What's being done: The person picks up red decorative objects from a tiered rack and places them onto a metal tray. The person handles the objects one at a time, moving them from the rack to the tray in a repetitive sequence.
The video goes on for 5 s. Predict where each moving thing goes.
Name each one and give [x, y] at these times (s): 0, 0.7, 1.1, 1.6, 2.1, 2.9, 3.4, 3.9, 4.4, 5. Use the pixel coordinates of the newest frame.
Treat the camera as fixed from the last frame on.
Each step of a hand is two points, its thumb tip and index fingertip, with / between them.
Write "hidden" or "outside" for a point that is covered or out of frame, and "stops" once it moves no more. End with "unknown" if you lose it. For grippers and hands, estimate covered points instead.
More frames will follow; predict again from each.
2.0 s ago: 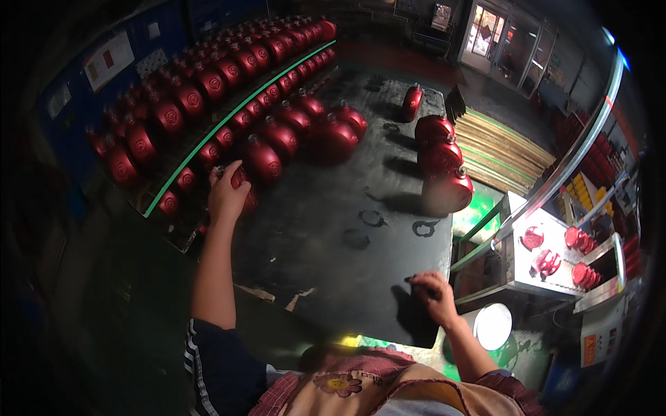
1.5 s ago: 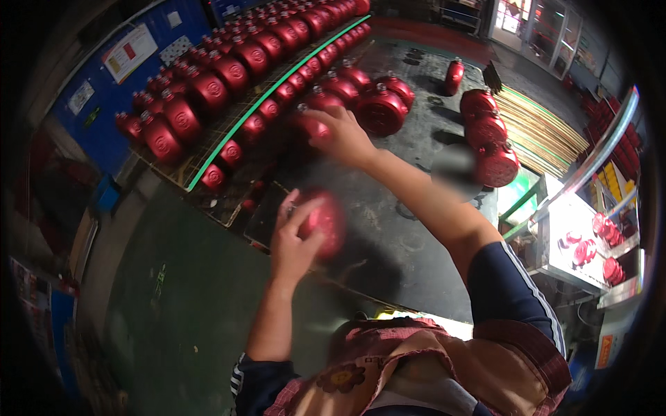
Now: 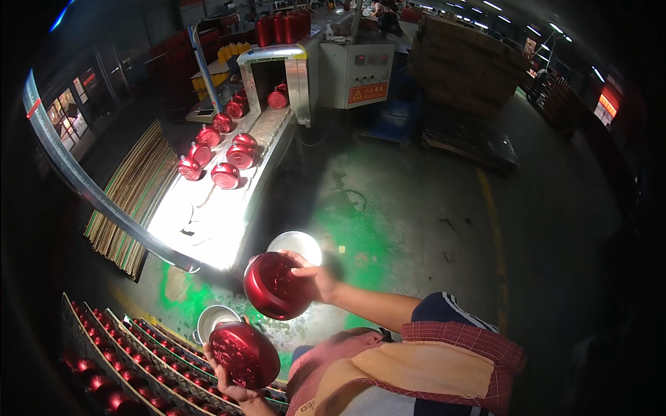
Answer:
round red bottle: [245, 355] [262, 238] [247, 224] [253, 208] [241, 194] [225, 154] [237, 138] [237, 138] [237, 138] hidden
round red bottle: [279, 285] [291, 200] [275, 193] [272, 187] [252, 128] [255, 111] [255, 111] [255, 111] [255, 111] hidden
left hand: [219, 369]/[205, 342] [254, 239]/[266, 234] [247, 227]/[260, 221] [249, 215]/[257, 214] [228, 212]/[230, 214] [243, 163]/[235, 154] [203, 200]/[202, 193] [223, 201]/[218, 195] [250, 309]/[249, 304] outside
right hand: [292, 271]/[279, 254] [291, 184]/[273, 196] [272, 189]/[259, 195] [272, 181]/[265, 189] [256, 131]/[252, 119] [285, 140]/[280, 130] [316, 186]/[315, 178] [297, 202]/[292, 197] [251, 271]/[244, 270] [171, 410]/[167, 414]

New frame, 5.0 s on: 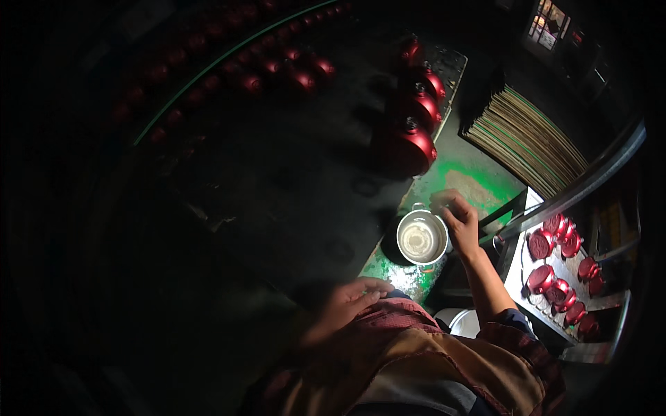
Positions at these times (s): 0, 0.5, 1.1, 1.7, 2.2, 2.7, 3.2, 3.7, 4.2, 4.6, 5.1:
round red bottle: [300, 81] [300, 81] [339, 79] [318, 119] [386, 216] [487, 296] [513, 290] [507, 294] [497, 295] [473, 294] [539, 216]
round red bottle: [321, 69] [321, 69] [334, 57] [403, 55] [513, 227] [520, 332] [535, 335] [531, 341] [534, 345] [526, 350] [564, 287]
left hand: [377, 295]/[388, 288] [284, 147]/[279, 125] [338, 74]/[322, 61] [314, 124]/[290, 99] [418, 214]/[417, 153] [531, 289]/[531, 291] [553, 296]/[554, 308] [554, 302]/[556, 317] [550, 312]/[548, 311] [538, 293]/[537, 300] [588, 234]/[587, 221]
right hand: [434, 211]/[431, 203] [320, 60]/[311, 56] [343, 64]/[324, 46] [425, 35]/[419, 6] [536, 242]/[529, 228] [528, 332]/[523, 320] [538, 339]/[541, 325] [535, 346]/[537, 331] [540, 346]/[540, 334] [539, 354]/[538, 349] [561, 292]/[569, 287]

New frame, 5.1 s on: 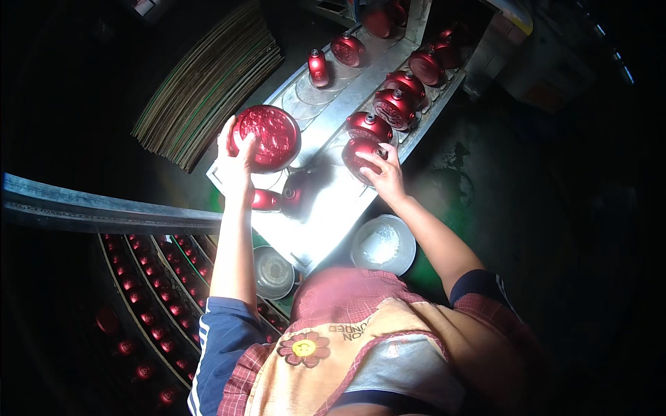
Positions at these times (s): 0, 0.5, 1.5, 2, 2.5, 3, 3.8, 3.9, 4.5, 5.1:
round red bottle: [264, 138] [266, 123] [241, 118] [241, 118] [241, 118] hidden hidden hidden hidden hidden
round red bottle: [364, 159] [354, 136] [377, 109] [377, 109] [377, 109] hidden hidden hidden hidden hidden
round red bottle: hidden hidden hidden hidden hidden hidden [140, 389] [140, 387] [128, 403] [176, 297]
left hand: [254, 135]/[236, 119] [273, 111]/[260, 98] [340, 133]/[346, 124] [372, 172]/[376, 159] [325, 331]/[325, 323] outside outside outside outside [161, 409]/[153, 411]
right hand: [368, 174]/[364, 156] [349, 147]/[342, 136] [424, 226]/[429, 214] [427, 232]/[427, 220] [350, 295]/[338, 290] [274, 384]/[267, 380] [141, 390]/[136, 390] [141, 388]/[137, 388] [123, 397]/[114, 396] [166, 336]/[161, 318]

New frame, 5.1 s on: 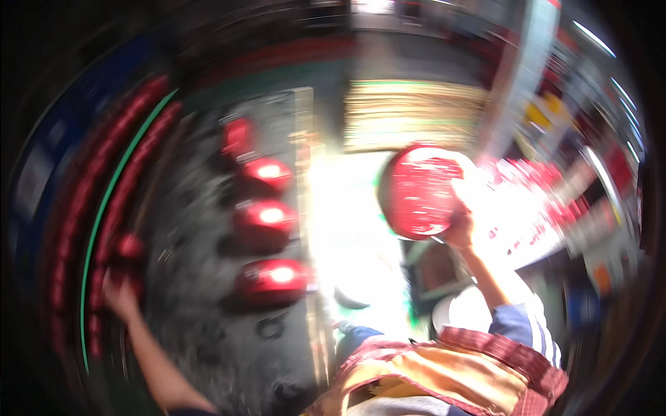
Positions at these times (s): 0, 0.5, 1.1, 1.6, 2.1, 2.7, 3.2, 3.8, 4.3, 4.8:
round red bottle: [424, 192] [482, 273] [487, 293] [492, 301] [496, 313] [506, 243] [503, 220] [509, 229] stops
round red bottle: [125, 286] [185, 346] [489, 320] [500, 293] [501, 282] [485, 302] [492, 264] [492, 167] [475, 170] [475, 170]
left hand: [123, 280]/[107, 268] [168, 406]/[128, 360] [513, 305]/[521, 294] [534, 287]/[529, 277] [531, 261]/[532, 266] [515, 266]/[515, 263] [540, 225]/[521, 213] [522, 164]/[522, 153] [541, 178]/[539, 177] [551, 219]/[548, 224]
right hand: [446, 199]/[446, 184] [554, 306]/[552, 287] [550, 296]/[544, 294] [550, 283]/[541, 275] [551, 272]/[542, 265] [556, 220]/[558, 214] [541, 209]/[543, 198] [553, 323]/[554, 320] [553, 307]/[553, 302] [542, 300]/[541, 295]

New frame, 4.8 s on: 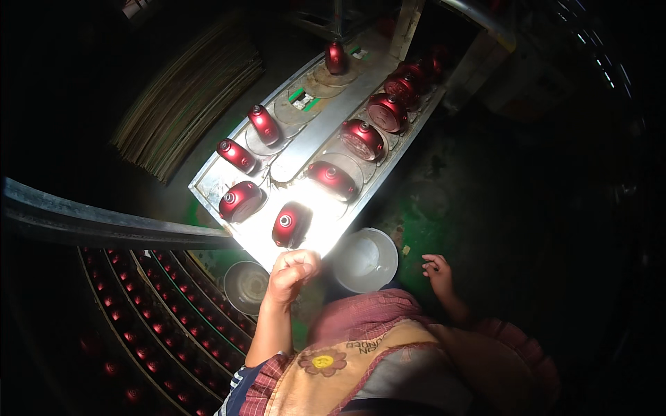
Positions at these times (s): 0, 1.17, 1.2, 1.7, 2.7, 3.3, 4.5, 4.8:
round red bottle: hidden hidden hidden hidden outside outside [358, 302] [385, 296]
round red bottle: outside outside outside outside outside [165, 413] [411, 263] [420, 257]
left hand: [307, 269]/[305, 278] outside outside outside [144, 415]/outside outside [329, 277]/[359, 266] [344, 273]/[374, 263]
right hand: [426, 266]/[422, 259] outside unknown

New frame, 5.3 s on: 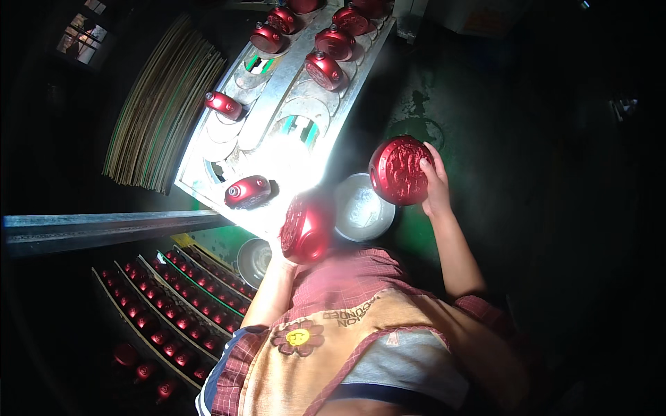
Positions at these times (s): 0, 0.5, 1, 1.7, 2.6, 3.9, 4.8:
round red bottle: [307, 228] [185, 197] [188, 115] [201, 130] [198, 150] hidden hidden
round red bottle: [402, 171] [314, 79] [330, 69] [341, 42] [341, 42] hidden hidden
round red bottle: [180, 388] [180, 388] [180, 388] [180, 388] [180, 388] [180, 388] [168, 328]
left hand: [298, 219]/[307, 199] [173, 219]/[178, 199] [196, 116]/[180, 111] [207, 128]/[187, 120] [260, 247]/[256, 237] outside [134, 369]/[127, 368]
right hand: [420, 159]/[420, 144] [308, 83]/[298, 72] [324, 73]/[308, 58] [322, 131]/[329, 104] [311, 129]/[318, 108] [174, 382]/[156, 375] [161, 333]/[152, 311]

